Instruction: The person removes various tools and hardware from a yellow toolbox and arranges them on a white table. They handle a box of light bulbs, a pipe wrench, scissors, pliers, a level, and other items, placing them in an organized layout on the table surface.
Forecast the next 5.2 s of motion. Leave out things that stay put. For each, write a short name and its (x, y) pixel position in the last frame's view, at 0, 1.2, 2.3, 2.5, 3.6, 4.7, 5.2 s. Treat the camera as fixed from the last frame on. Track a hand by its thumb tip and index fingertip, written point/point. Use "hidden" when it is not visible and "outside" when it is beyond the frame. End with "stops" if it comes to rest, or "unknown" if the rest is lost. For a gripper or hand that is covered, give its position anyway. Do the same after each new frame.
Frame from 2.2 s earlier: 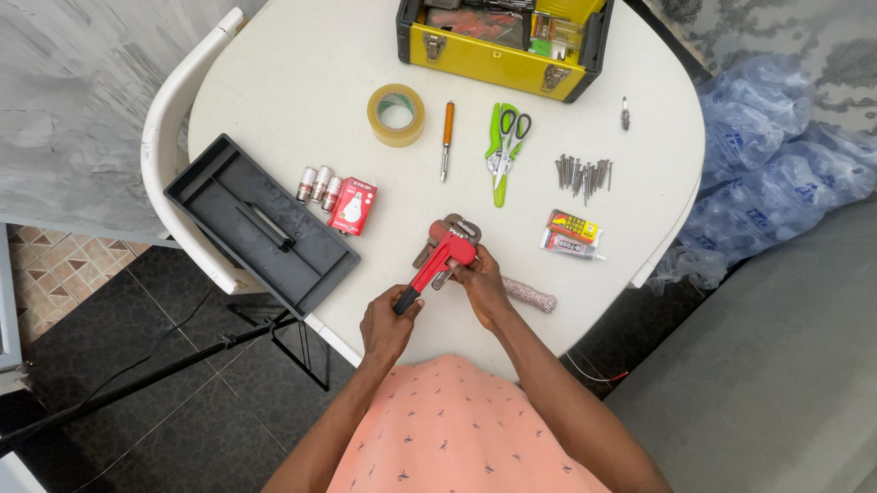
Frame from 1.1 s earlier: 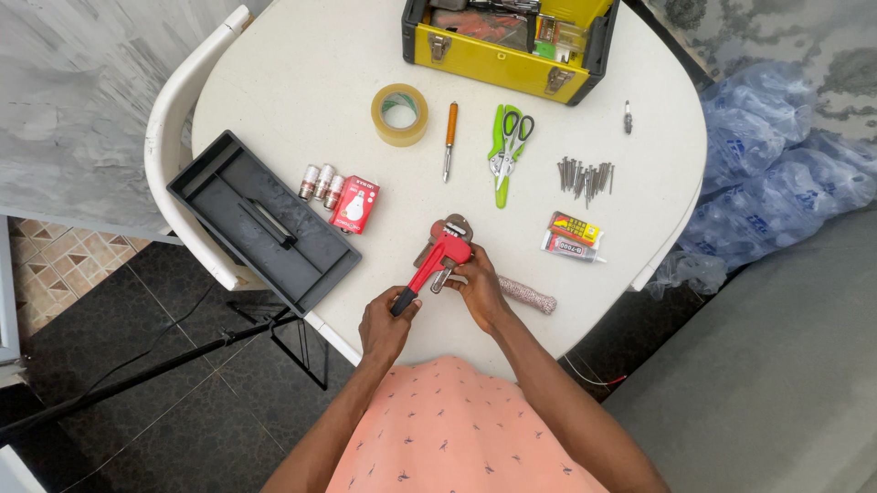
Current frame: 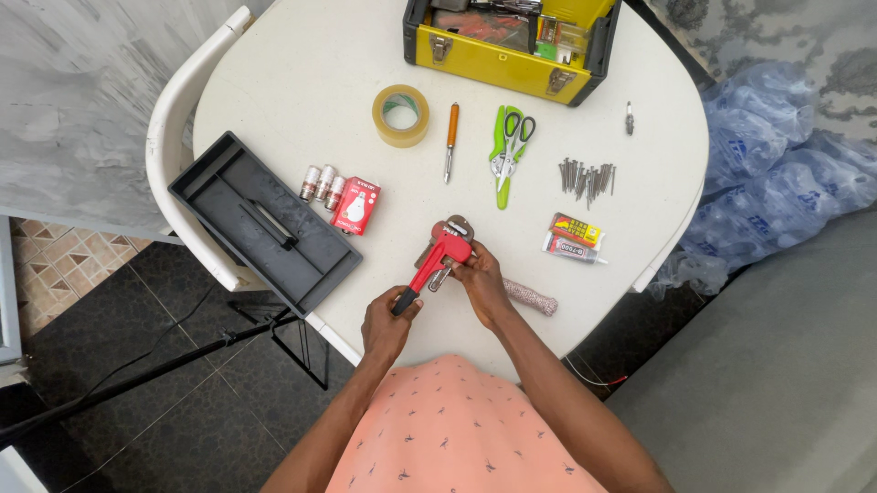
red pipe wrench with black grip: (433, 263) (428, 257) (441, 260) (434, 259) (418, 264) (404, 256) (407, 263)
worn orange pipe wrench: (429, 251) (429, 251) (429, 251) (429, 251) (432, 265) (421, 284) (427, 278)
left hand: (420, 302)/(414, 297) (413, 293)/(411, 289) (418, 288)/(409, 291) (416, 286)/(408, 294) (410, 292)/(396, 300) (400, 284)/(388, 288) (405, 294)/(388, 284)
right hand: (451, 261)/(453, 239) (444, 255)/(455, 241) (452, 251)/(477, 238) (467, 251)/(480, 234) (455, 239)/(457, 218) (465, 261)/(440, 231) (465, 264)/(445, 231)

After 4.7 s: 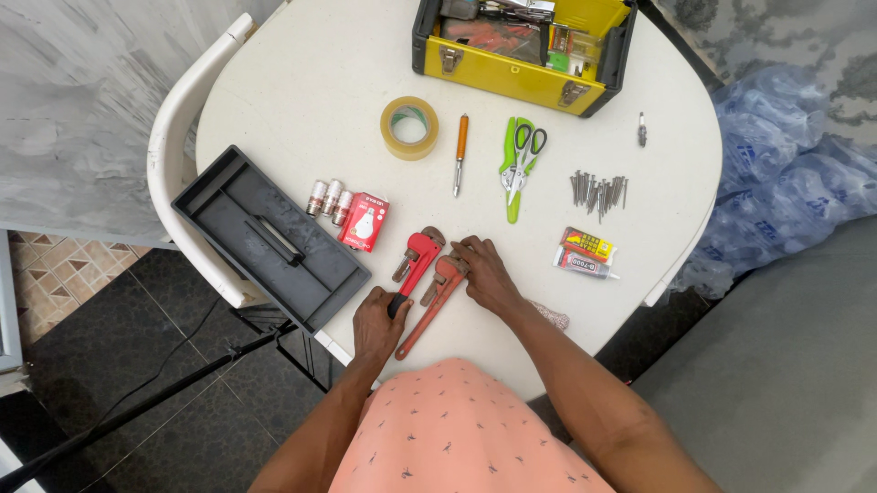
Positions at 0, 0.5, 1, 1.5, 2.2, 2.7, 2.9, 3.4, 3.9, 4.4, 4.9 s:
silver plier stapler: (518, 7) (518, 7) (518, 7) (518, 7) (518, 7) (518, 7) (518, 7) outside outside (612, 12) (657, 124)
left hand: (412, 302)/(398, 305) (416, 312)/(399, 302) (408, 318)/(404, 299) (421, 313)/(422, 305) (539, 260)/(538, 253) (580, 137)/(581, 127) (564, 81)/(567, 68) (547, 43)/(539, 33) (548, 45)/(540, 46) (552, 49)/(543, 46) (549, 42)/(541, 41)
right hand: (478, 278)/(452, 247) (477, 281)/(456, 247) (477, 283)/(461, 247) (482, 281)/(482, 270) (569, 250)/(569, 228) (596, 96)/(591, 83) (592, 44)/(587, 28) outside outside (659, 16)/(636, 27) (694, 142)/(672, 145)

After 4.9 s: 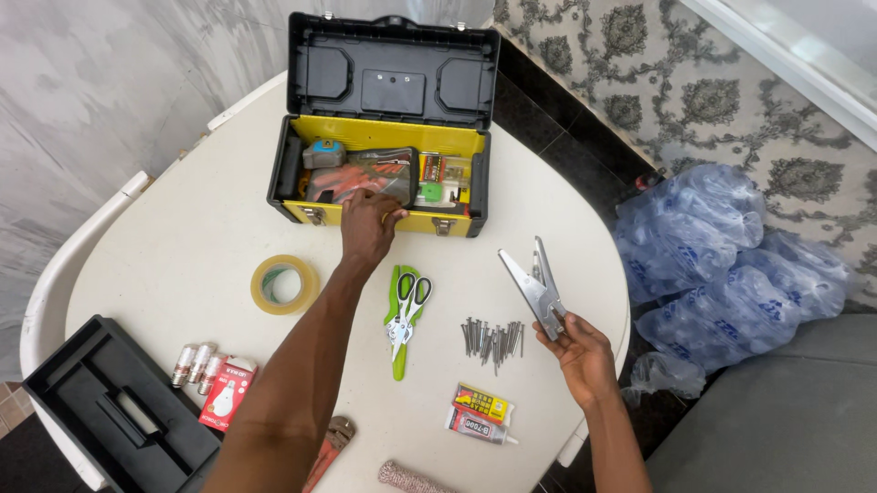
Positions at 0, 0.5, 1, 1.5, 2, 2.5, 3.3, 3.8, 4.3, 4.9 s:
silver plier stapler: (536, 289) (513, 275) (490, 257) (491, 262) (492, 262) (494, 259) (509, 240) stops
left hand: (408, 214)/(402, 210) (391, 191)/(384, 188) (396, 195)/(391, 189) (470, 304)/(461, 275) (499, 289)/(481, 257) (491, 292)/(477, 261) (418, 337)/(425, 325) (396, 197)/(397, 188) (388, 167)/(388, 166) (391, 166)/(391, 165)
right hand: (571, 315)/(553, 313) (546, 291)/(532, 293) (512, 279)/(502, 281) (507, 284)/(503, 287) (500, 289)/(501, 290) (503, 290)/(503, 287) (502, 303)/(500, 295) (448, 175)/(445, 164) (440, 123)/(428, 126) (441, 130)/(426, 128)

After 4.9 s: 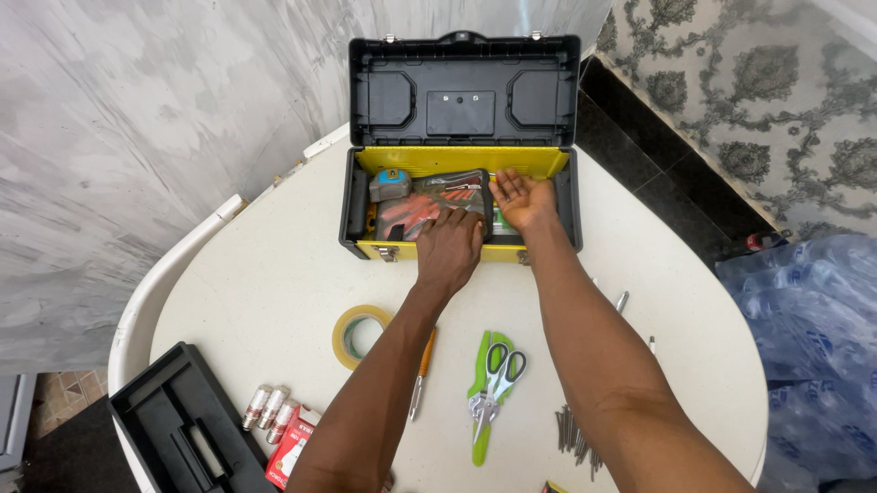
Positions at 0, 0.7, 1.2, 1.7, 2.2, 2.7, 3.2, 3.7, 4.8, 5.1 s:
single metal nail: (505, 173) (505, 173) (501, 172) (496, 171) (495, 171) (515, 204) (537, 243) (564, 287) outside outside
left hand: (479, 225)/(479, 222) (478, 227)/(474, 229) (492, 230)/(505, 210) (466, 198)/(483, 184) (464, 197)/(475, 177) (474, 207)/(477, 173) (480, 208)/(484, 176) (485, 311)/(490, 294) outside outside
right hand: (529, 172)/(512, 168) (494, 202)/(492, 199) (512, 204)/(512, 173) (506, 197)/(510, 172) (501, 204)/(505, 170) (503, 190)/(507, 185) (503, 182)/(506, 182) (569, 293)/(564, 299) outside outside

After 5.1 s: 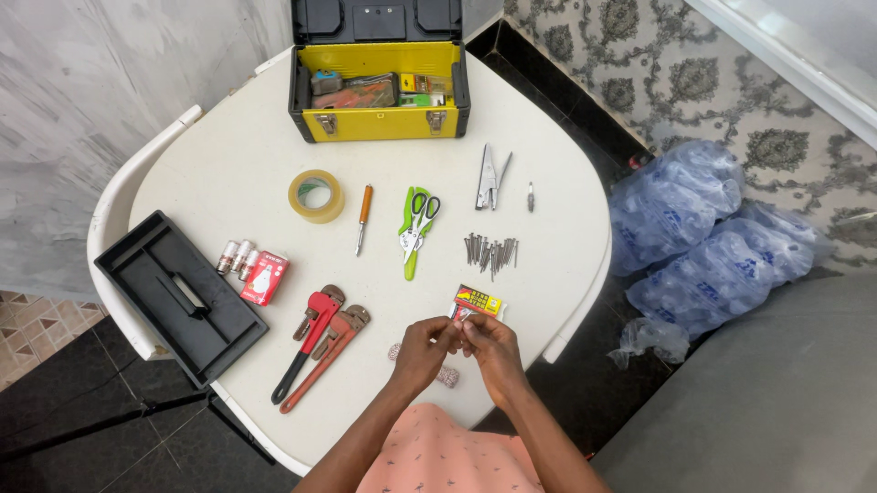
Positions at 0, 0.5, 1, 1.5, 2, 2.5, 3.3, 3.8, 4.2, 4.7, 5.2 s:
single metal nail: (456, 319) (531, 283) (528, 256) (525, 254) hidden hidden hidden hidden hidden hidden hidden
clear plastic pack with yellow label: (421, 84) (421, 84) (421, 84) (421, 84) (421, 84) (421, 84) (433, 84) (435, 87) (429, 60) (426, 78) (441, 95)
left hand: (458, 325)/(460, 340) (460, 338)/(456, 339) (446, 334)/(444, 331) (451, 325)/(448, 322) (448, 278)/(449, 275) (426, 127)/(425, 123) (412, 97)/(426, 78) (412, 91)/(420, 81) (396, 40)/(404, 35) (389, 72)/(392, 66) (403, 90)/(407, 80)
right hand: (465, 323)/(457, 328) (532, 285)/(528, 283) (527, 256)/(533, 261) (526, 253)/(529, 257) (523, 228)/(521, 221) (461, 122)/(457, 118) (452, 99)/(449, 95) (452, 86)/(448, 76) (452, 90)/(448, 76) (461, 84)/(461, 75) (485, 85)/(475, 82)

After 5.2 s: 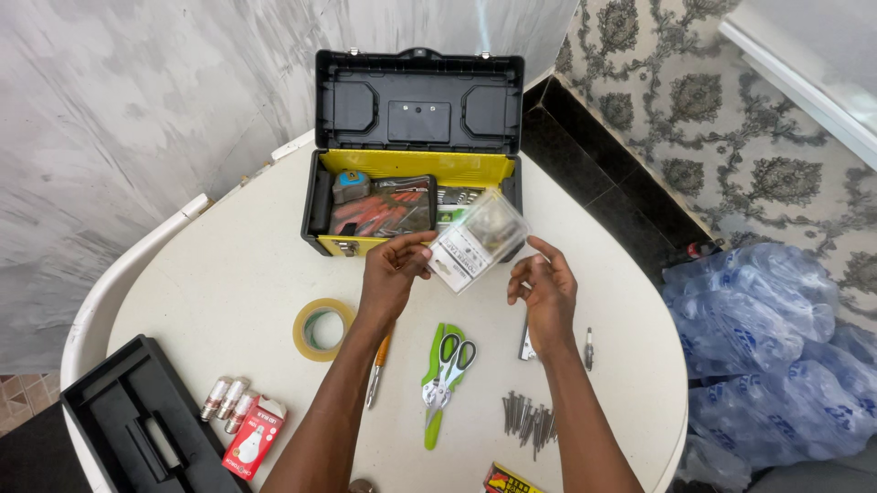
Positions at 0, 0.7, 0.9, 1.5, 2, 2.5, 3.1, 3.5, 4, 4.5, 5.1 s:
clear plastic pack with yellow label: (477, 240) (477, 440) outside outside outside outside (266, 488) (273, 395) (298, 332) (307, 328) (307, 328)
left hand: (430, 252)/(436, 235) (438, 433)/(443, 401) (435, 484)/(442, 454) outside outside outside outside/(264, 460) (232, 448)/(240, 416) (256, 455)/(265, 428) (290, 454)/(300, 430) (387, 435)/(393, 411)
right hand: (537, 257)/(523, 243) (512, 453)/(509, 435) outside/(507, 487) outside outside outside outside (326, 422)/(320, 428) (340, 341)/(340, 354) (377, 384)/(373, 388) (463, 405)/(453, 396)

